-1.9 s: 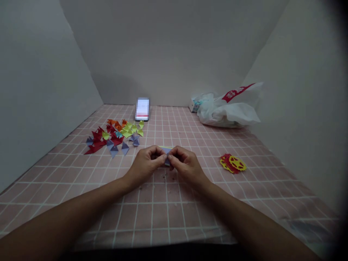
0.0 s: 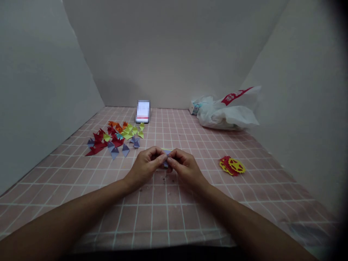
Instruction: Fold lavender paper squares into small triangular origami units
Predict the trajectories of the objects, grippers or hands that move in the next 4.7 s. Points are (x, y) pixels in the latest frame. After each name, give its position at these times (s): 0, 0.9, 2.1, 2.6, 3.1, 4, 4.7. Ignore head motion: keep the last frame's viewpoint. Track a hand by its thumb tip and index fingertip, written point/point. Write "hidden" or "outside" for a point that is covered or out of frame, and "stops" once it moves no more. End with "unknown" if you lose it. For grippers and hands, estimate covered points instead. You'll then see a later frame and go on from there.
left hand: (168, 157)/(165, 160) (165, 155)/(164, 154) (170, 157)/(167, 158) (168, 156)/(166, 156) (167, 156)/(164, 158) (163, 155)/(165, 157) (166, 165)/(170, 168)
right hand: (165, 159)/(169, 164) (168, 156)/(170, 156) (169, 156)/(171, 158) (170, 154)/(168, 157) (170, 153)/(169, 156) (170, 155)/(169, 156) (174, 150)/(175, 154)

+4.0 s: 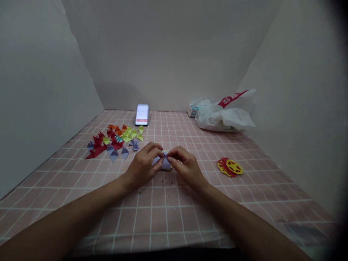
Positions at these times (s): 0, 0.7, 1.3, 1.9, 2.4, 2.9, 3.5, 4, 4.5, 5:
left hand: (162, 157)/(163, 160) (165, 168)/(169, 170) (165, 155)/(162, 156) (162, 156)/(165, 158) (163, 158)/(167, 159) (164, 159)/(169, 159) (162, 156)/(167, 157) (161, 155)/(161, 150) (163, 156)/(160, 152) (165, 160)/(163, 152)

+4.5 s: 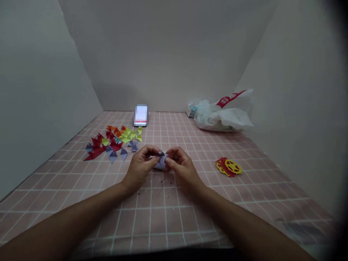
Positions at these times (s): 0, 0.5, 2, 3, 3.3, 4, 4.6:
left hand: (161, 157)/(159, 153) (164, 161)/(161, 153) (164, 155)/(164, 159) (165, 155)/(164, 161) (165, 156)/(165, 160) (163, 155)/(163, 161) (164, 159)/(163, 156)
right hand: (165, 160)/(168, 155) (165, 162)/(167, 160) (167, 161)/(167, 161) (167, 163)/(166, 163) (167, 163)/(167, 163) (166, 163)/(167, 163) (165, 160)/(167, 158)

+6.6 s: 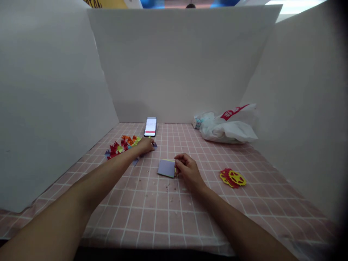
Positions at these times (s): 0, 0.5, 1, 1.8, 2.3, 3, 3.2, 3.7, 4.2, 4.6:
left hand: (155, 147)/(155, 144) (156, 144)/(156, 140) (155, 143)/(155, 139) (167, 177)/(170, 157) (164, 179)/(167, 159) (163, 176)/(166, 163) (163, 176)/(166, 163) (162, 173)/(166, 164) (160, 171)/(164, 164) (161, 168)/(160, 172)
right hand: (175, 160)/(175, 159) (174, 160)/(175, 160) (176, 159)/(175, 160) (168, 177)/(166, 158) (168, 179)/(165, 159) (171, 178)/(167, 158) (171, 178)/(167, 158) (170, 177)/(167, 159) (171, 178)/(167, 159) (169, 175)/(166, 159)

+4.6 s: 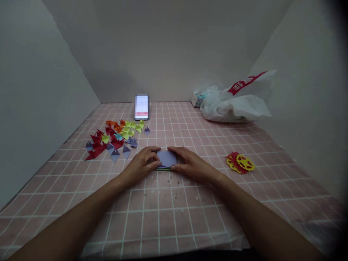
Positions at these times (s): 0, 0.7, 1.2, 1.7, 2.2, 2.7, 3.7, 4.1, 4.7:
left hand: (159, 161)/(159, 165) (159, 155)/(157, 155) (163, 161)/(160, 158) (157, 160)/(158, 160) (155, 161)/(158, 161) (154, 161)/(158, 162) (163, 158)/(160, 164) (164, 159)/(160, 168) (163, 160)/(160, 168)
right hand: (170, 167)/(164, 149) (172, 158)/(176, 162) (169, 163)/(169, 160) (174, 164)/(170, 161) (176, 165)/(174, 163) (178, 165)/(175, 165) (177, 167)/(173, 173) (177, 168)/(173, 176) (177, 170)/(172, 177)

